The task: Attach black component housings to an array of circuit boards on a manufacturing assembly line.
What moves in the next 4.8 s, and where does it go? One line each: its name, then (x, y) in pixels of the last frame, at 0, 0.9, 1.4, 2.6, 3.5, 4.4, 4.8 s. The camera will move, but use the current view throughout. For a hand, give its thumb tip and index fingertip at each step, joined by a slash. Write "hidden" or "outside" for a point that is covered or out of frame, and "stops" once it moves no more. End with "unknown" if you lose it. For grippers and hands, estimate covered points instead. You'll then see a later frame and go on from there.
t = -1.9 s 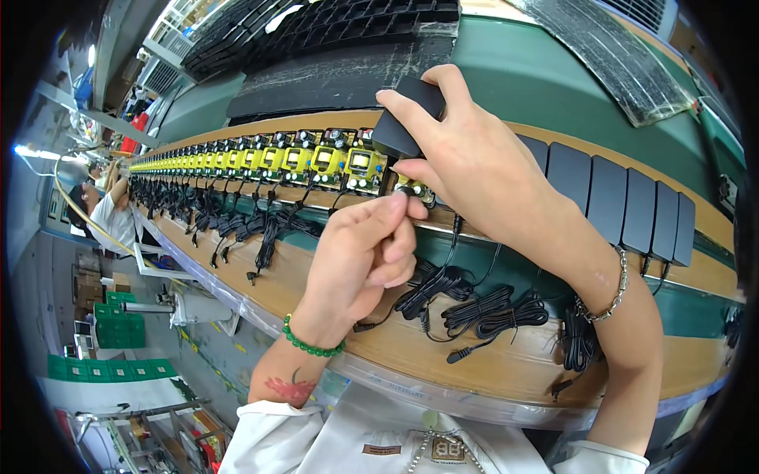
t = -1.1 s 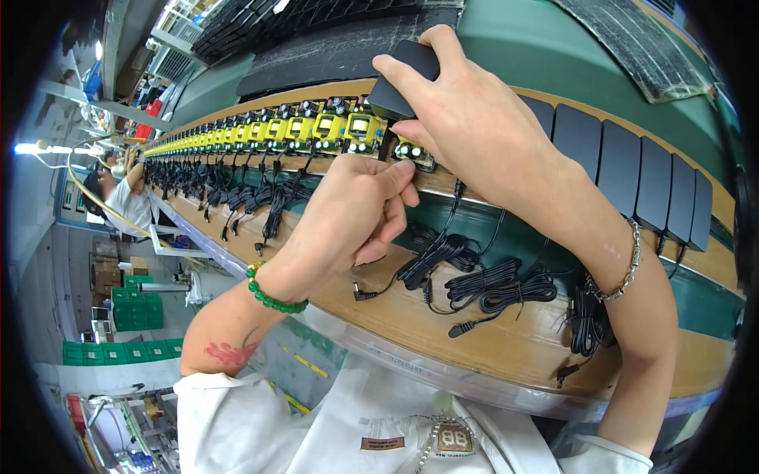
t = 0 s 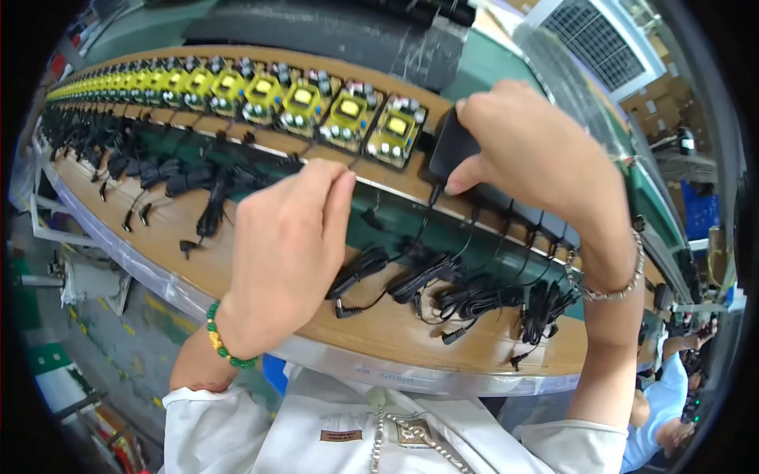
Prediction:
black plastic housing: (455, 148) hidden hidden (494, 205) stops
black plastic housing: hidden (342, 95) (352, 274) (486, 125) (480, 123) (483, 122) (488, 171)
yellow circuit board with cable: (396, 130) (396, 130) (396, 130) (452, 179) (449, 181) (450, 177) hidden
left hand: (340, 192)/(342, 186) (305, 127)/(377, 151) (291, 147)/(380, 162) (419, 205)/(433, 201) (443, 190)/(451, 221) (443, 194)/(438, 237) (457, 206)/(458, 237)
right hand: (463, 182)/(492, 142) (399, 177)/(399, 162) (413, 284)/(376, 83) (452, 149)/(468, 85) (450, 148)/(467, 88) (449, 147)/(471, 87) (467, 190)/(479, 126)

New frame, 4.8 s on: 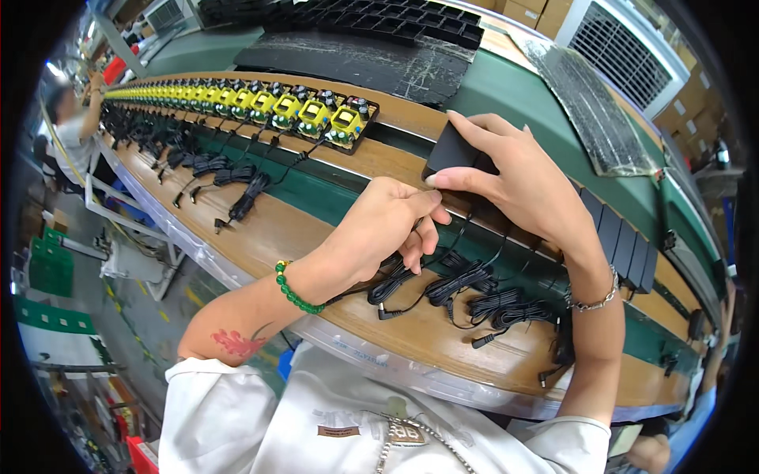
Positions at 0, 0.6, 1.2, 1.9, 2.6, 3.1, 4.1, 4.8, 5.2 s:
black plastic housing: (457, 154) (460, 153) (463, 180) (463, 180) (463, 180) (463, 180) hidden hidden hidden
black plastic housing: hidden hidden hidden (283, 81) (362, 85) (451, 115) (413, 66) (414, 70) (408, 73)
yellow circuit board with cable: (349, 122) (349, 122) (349, 122) (349, 122) (383, 136) (444, 168) (392, 158) (390, 153) (382, 153)
left hand: (438, 193)/(442, 225) (406, 207)/(408, 193) (349, 139)/(353, 118) (316, 99)/(369, 125) (327, 167)/(328, 157) (409, 189)/(427, 185) (392, 148)/(394, 186) (381, 156)/(378, 195) (375, 158)/(371, 194)
right hand: (452, 181)/(461, 123) (478, 204)/(493, 156) (423, 60)/(430, 54) (375, 142)/(365, 111) (374, 112)/(378, 53) (440, 144)/(453, 82) (399, 115)/(396, 45) (396, 116)/(393, 51) (388, 115)/(391, 60)

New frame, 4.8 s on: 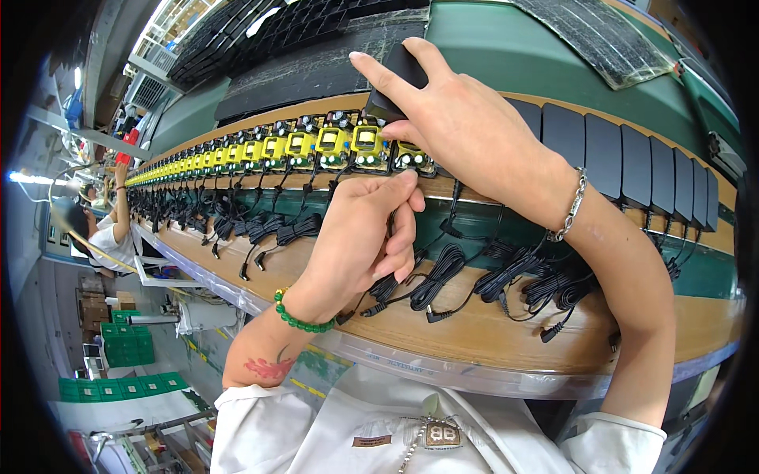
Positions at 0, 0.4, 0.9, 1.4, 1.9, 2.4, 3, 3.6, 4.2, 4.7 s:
black plastic housing: (396, 85) (391, 91) (389, 137) (376, 146) (381, 149) (382, 147) (397, 163) (397, 163) (397, 163) hidden
black plastic housing: hidden hidden hidden hidden hidden hidden hidden (261, 219) (365, 89) (442, 111)
yellow circuit board with cable: (369, 143) (369, 143) (369, 143) (369, 143) (369, 143) (369, 143) (369, 143) (369, 143) (369, 143) (452, 147)
left hand: (402, 175)/(412, 214) (397, 177)/(405, 215) (402, 179)/(421, 210) (354, 237)/(356, 199) (284, 272)/(278, 254) (294, 270)/(288, 256) (303, 273)/(302, 259) (256, 238)/(302, 239) (338, 220)/(324, 207) (402, 187)/(418, 195)
right hand: (402, 126)/(369, 64) (394, 129)/(372, 73) (415, 163)/(388, 105) (433, 174)/(438, 115) (445, 179)/(448, 123) (425, 161)/(420, 86) (341, 57)/(344, 52) (265, 227)/(224, 184) (373, 145)/(343, 65) (433, 131)/(405, 67)

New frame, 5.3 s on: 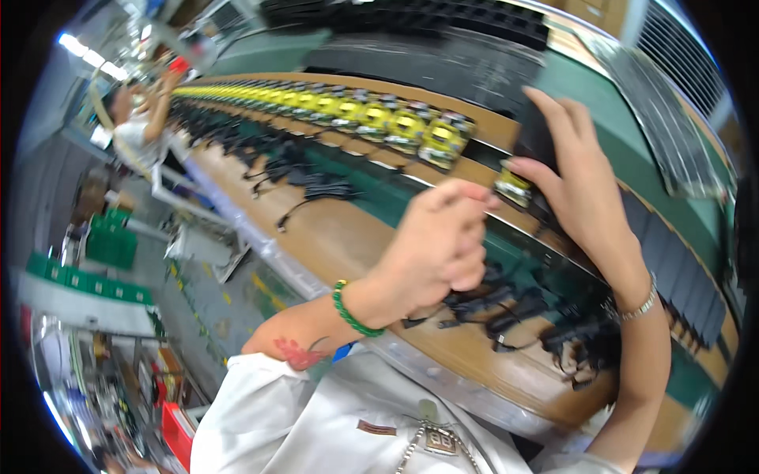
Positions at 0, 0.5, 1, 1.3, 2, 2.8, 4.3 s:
black plastic housing: (536, 140) (542, 135) (540, 134) (533, 130) (537, 128) (535, 171) (519, 190)
left hand: (485, 203)/(496, 193) (486, 200)/(498, 227) (505, 193)/(503, 231) (502, 199)/(495, 239) (502, 192)/(491, 232) (523, 210)/(523, 244) (360, 238)/(356, 235)
right hand: (526, 162)/(533, 98) (526, 166)/(541, 104) (527, 169)/(541, 109) (524, 166)/(537, 111) (523, 159)/(541, 107) (527, 199)/(555, 142) (598, 215)/(583, 156)

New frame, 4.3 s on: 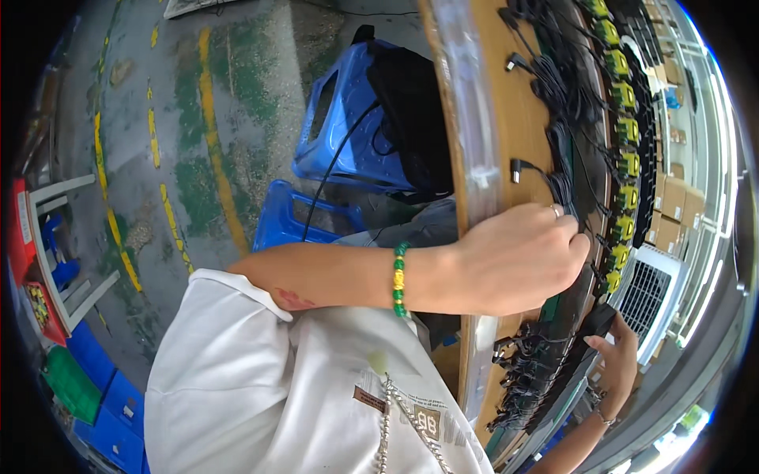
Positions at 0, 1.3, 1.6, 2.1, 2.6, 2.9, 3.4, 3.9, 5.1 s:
black plastic housing: hidden hidden (670, 265) (664, 351) (643, 320) (615, 360) (550, 430) (642, 317) (627, 316)
yellow circuit board with cable: (614, 283) (614, 283) (614, 283) (614, 283) (614, 283) (614, 283) (614, 283) (614, 283) (602, 303)
row of black power adapters: (578, 390) (578, 390) (578, 390) (578, 390) (578, 390) (577, 415) (521, 459) (552, 450) (552, 450)
left hand: (549, 265)/(554, 265) (508, 248)/(522, 240) (618, 240)/(602, 279) (613, 319)/(608, 315) (566, 254)/(582, 240) (560, 238)/(568, 223) (557, 259)/(554, 251) (573, 253)/(562, 258) (584, 285)/(571, 302)
right hand: (584, 350)/(602, 318) (633, 194)/(635, 195) (620, 282)/(627, 281) (620, 334)/(663, 328) (609, 274)/(638, 284) (590, 326)/(610, 336) (559, 432)/(561, 431) (610, 287)/(623, 280) (588, 287)/(614, 280)

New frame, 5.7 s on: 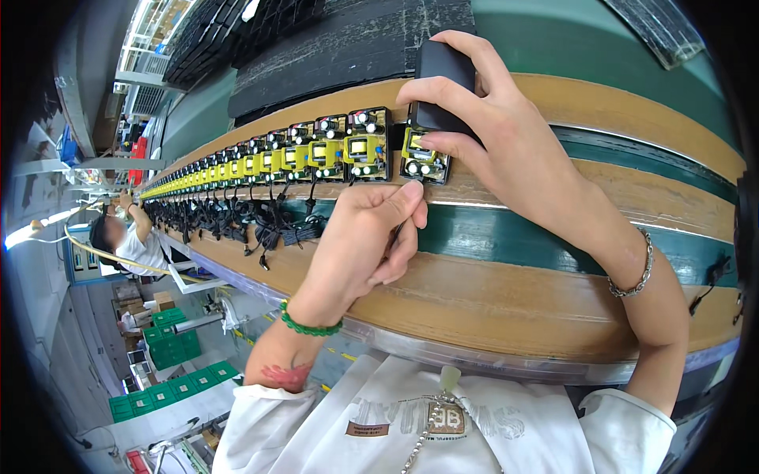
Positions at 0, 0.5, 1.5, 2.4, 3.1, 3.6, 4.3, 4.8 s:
black plastic housing: (444, 88) (444, 110) (447, 132) (724, 191) stops
black plastic housing: hidden hidden hidden (340, 0) (476, 32) (497, 92) (513, 88) (515, 86)
yellow circuit board with cable: (366, 146) (366, 146) (366, 146) (366, 146) (366, 146) (493, 160) stops
left hand: (412, 181)/(423, 221) (432, 187)/(444, 228) (433, 234)/(440, 239) (334, 57)/(336, 46) (359, 201)/(346, 169) (462, 224)/(469, 205) (474, 207)/(495, 219) (490, 191)/(513, 224)
right hand: (442, 134)/(409, 101) (452, 143)/(400, 79) (452, 168)/(439, 118) (596, 162)/(571, 29) (468, 99)/outside (504, 136)/(472, 54) (514, 129)/(501, 53) (510, 130)/(500, 50)

